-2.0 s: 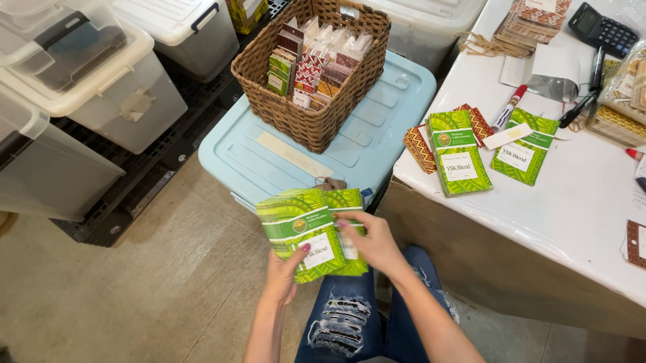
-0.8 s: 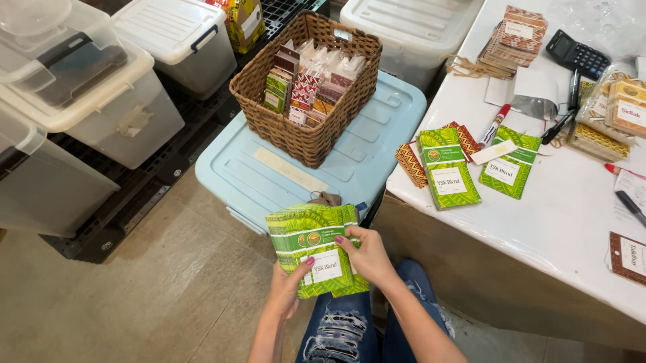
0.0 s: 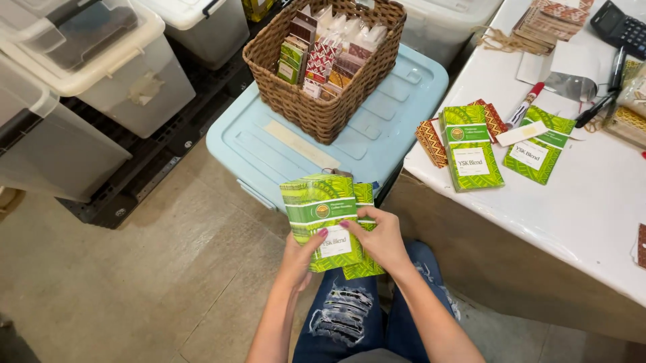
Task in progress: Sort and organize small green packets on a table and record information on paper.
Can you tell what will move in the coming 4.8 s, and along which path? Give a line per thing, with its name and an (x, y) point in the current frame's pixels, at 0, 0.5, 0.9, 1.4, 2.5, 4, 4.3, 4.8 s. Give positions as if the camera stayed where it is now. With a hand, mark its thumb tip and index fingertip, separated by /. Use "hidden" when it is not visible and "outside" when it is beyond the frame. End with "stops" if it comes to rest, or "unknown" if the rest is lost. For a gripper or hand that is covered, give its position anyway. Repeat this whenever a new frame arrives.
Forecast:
large stack of green packets: (321, 223) (303, 220) (311, 222) (306, 221) (338, 244) (300, 227) stops
small stack of green packets: (364, 232) (370, 221) (358, 235) (362, 236) (400, 256) (354, 217) (355, 214) (357, 211)
left hand: (329, 229)/(322, 217) (310, 224)/(304, 215) (324, 229)/(316, 218) (315, 225)/(308, 213) (347, 255)/(337, 228) (309, 233)/(302, 221) (316, 235)/(311, 221) (314, 232)/(308, 220)
right hand: (342, 224)/(347, 221) (374, 211)/(373, 213) (345, 227)/(345, 219) (353, 218)/(352, 222) (413, 254)/(388, 242) (360, 221)/(340, 215) (340, 221)/(339, 224) (338, 226)/(344, 224)

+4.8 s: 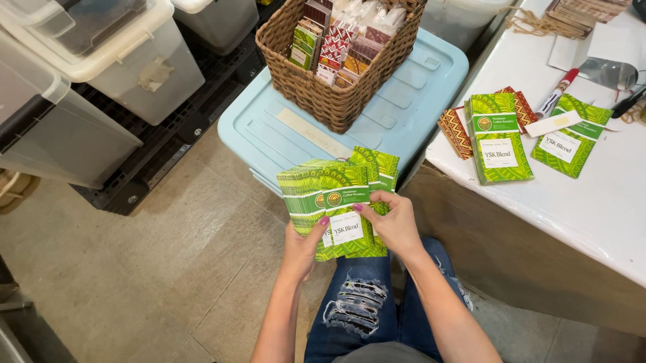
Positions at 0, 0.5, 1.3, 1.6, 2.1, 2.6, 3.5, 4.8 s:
large stack of green packets: (318, 210) (319, 212) (313, 204) (301, 189) (524, 110) outside (579, 95) (360, 187)
small stack of green packets: (374, 196) (379, 206) (384, 206) (394, 203) (595, 184) outside outside (596, 151)
left hand: (330, 217)/(324, 204) (327, 219)/(321, 208) (330, 214)/(322, 200) (313, 197)/(301, 187) (542, 145)/(529, 125) outside (601, 127)/(570, 105) (377, 203)/(363, 191)
right hand: (355, 211)/(361, 209) (380, 207)/(361, 197) (381, 200)/(383, 206) (400, 202)/(432, 167) (562, 198)/(642, 162) outside outside unknown

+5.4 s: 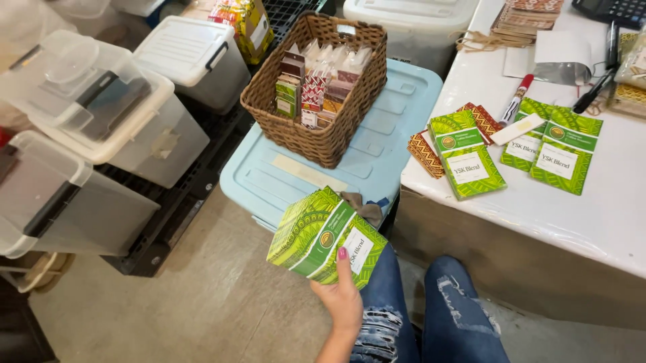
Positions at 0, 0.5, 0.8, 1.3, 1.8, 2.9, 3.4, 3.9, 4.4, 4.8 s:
large stack of green packets: (327, 240) (330, 246) (350, 245) (315, 270) (323, 254) (334, 258) (320, 250) (325, 254) (319, 253) (326, 253)
small stack of green packets: hidden hidden hidden hidden hidden hidden (375, 240) (367, 266) (381, 247) (376, 255)
left hand: (343, 253)/(330, 240) (346, 258)/(330, 244) (362, 257)/(352, 241) (322, 275)/(314, 266) (333, 254)/(319, 248) (343, 267)/(339, 252) (327, 252)/(319, 246) (333, 255)/(326, 245) (327, 256)/(320, 247) (343, 253)/(335, 244)

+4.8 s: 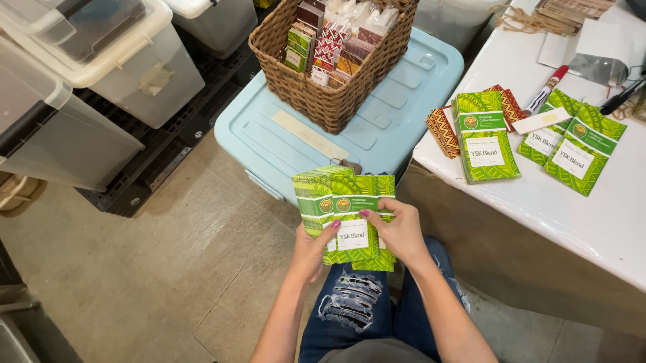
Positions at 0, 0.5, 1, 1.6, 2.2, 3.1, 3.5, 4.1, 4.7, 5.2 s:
small stack of green packets: (376, 224) (373, 232) (362, 227) (373, 230) (384, 217) (366, 225) (383, 225) (386, 221) (374, 236) (389, 219)
left hand: (343, 218)/(335, 208) (343, 221)/(334, 211) (333, 223)/(327, 212) (339, 224)/(333, 210) (325, 223)/(319, 212) (336, 223)/(330, 210) (335, 222)/(328, 210) (321, 221)/(313, 212) (339, 224)/(331, 210) (319, 221)/(313, 210)
right hand: (364, 212)/(366, 215) (361, 221)/(358, 210) (361, 211)/(362, 221) (357, 212)/(359, 210) (392, 202)/(397, 177) (370, 207)/(370, 215) (384, 211)/(368, 203) (394, 205)/(396, 176) (361, 216)/(360, 221) (399, 210)/(391, 178)

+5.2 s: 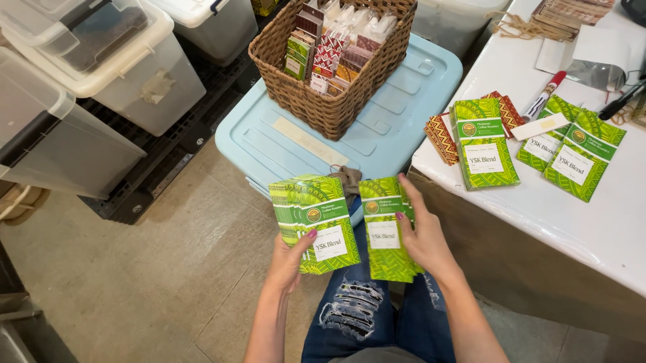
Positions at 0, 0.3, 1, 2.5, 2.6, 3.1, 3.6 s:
large stack of green packets: (314, 224) (330, 227) (318, 230) (567, 81) (586, 99) (580, 108) (552, 71)
small stack of green packets: (390, 228) (379, 238) (366, 237) outside outside outside outside
left hand: (320, 230)/(314, 219) (343, 234)/(334, 222) (340, 234)/(333, 221) (589, 108)/(536, 98) (613, 118)/(558, 104) (606, 118)/(555, 103) (567, 98)/(514, 78)
right hand: (400, 219)/(391, 187) (362, 222)/(368, 218) (367, 225)/(366, 230) (642, 191)/outside (636, 190)/outside (645, 186)/outside outside

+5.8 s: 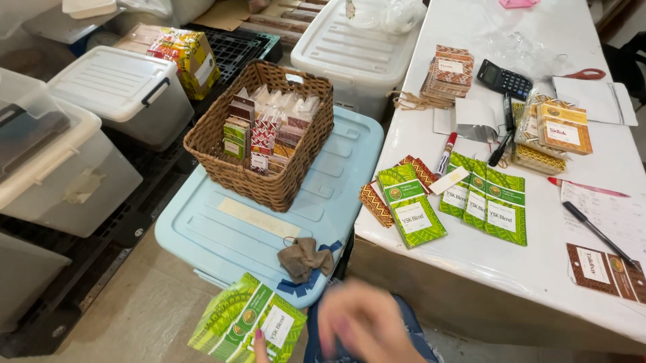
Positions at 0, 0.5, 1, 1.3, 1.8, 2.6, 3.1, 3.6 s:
large stack of green packets: (248, 323) (263, 301) (275, 307) (241, 319) (258, 316) (274, 318) (266, 317) (277, 317)
few green packets: hidden hidden hidden hidden hidden (326, 289) (325, 300) (326, 304)
left hand: (259, 317)/(238, 325) (273, 311)/(250, 310) (284, 321)/(267, 311) (251, 329)/(239, 322) (263, 325)/(255, 318) (278, 327)/(274, 315) (277, 325)/(270, 312) (284, 324)/(280, 310)

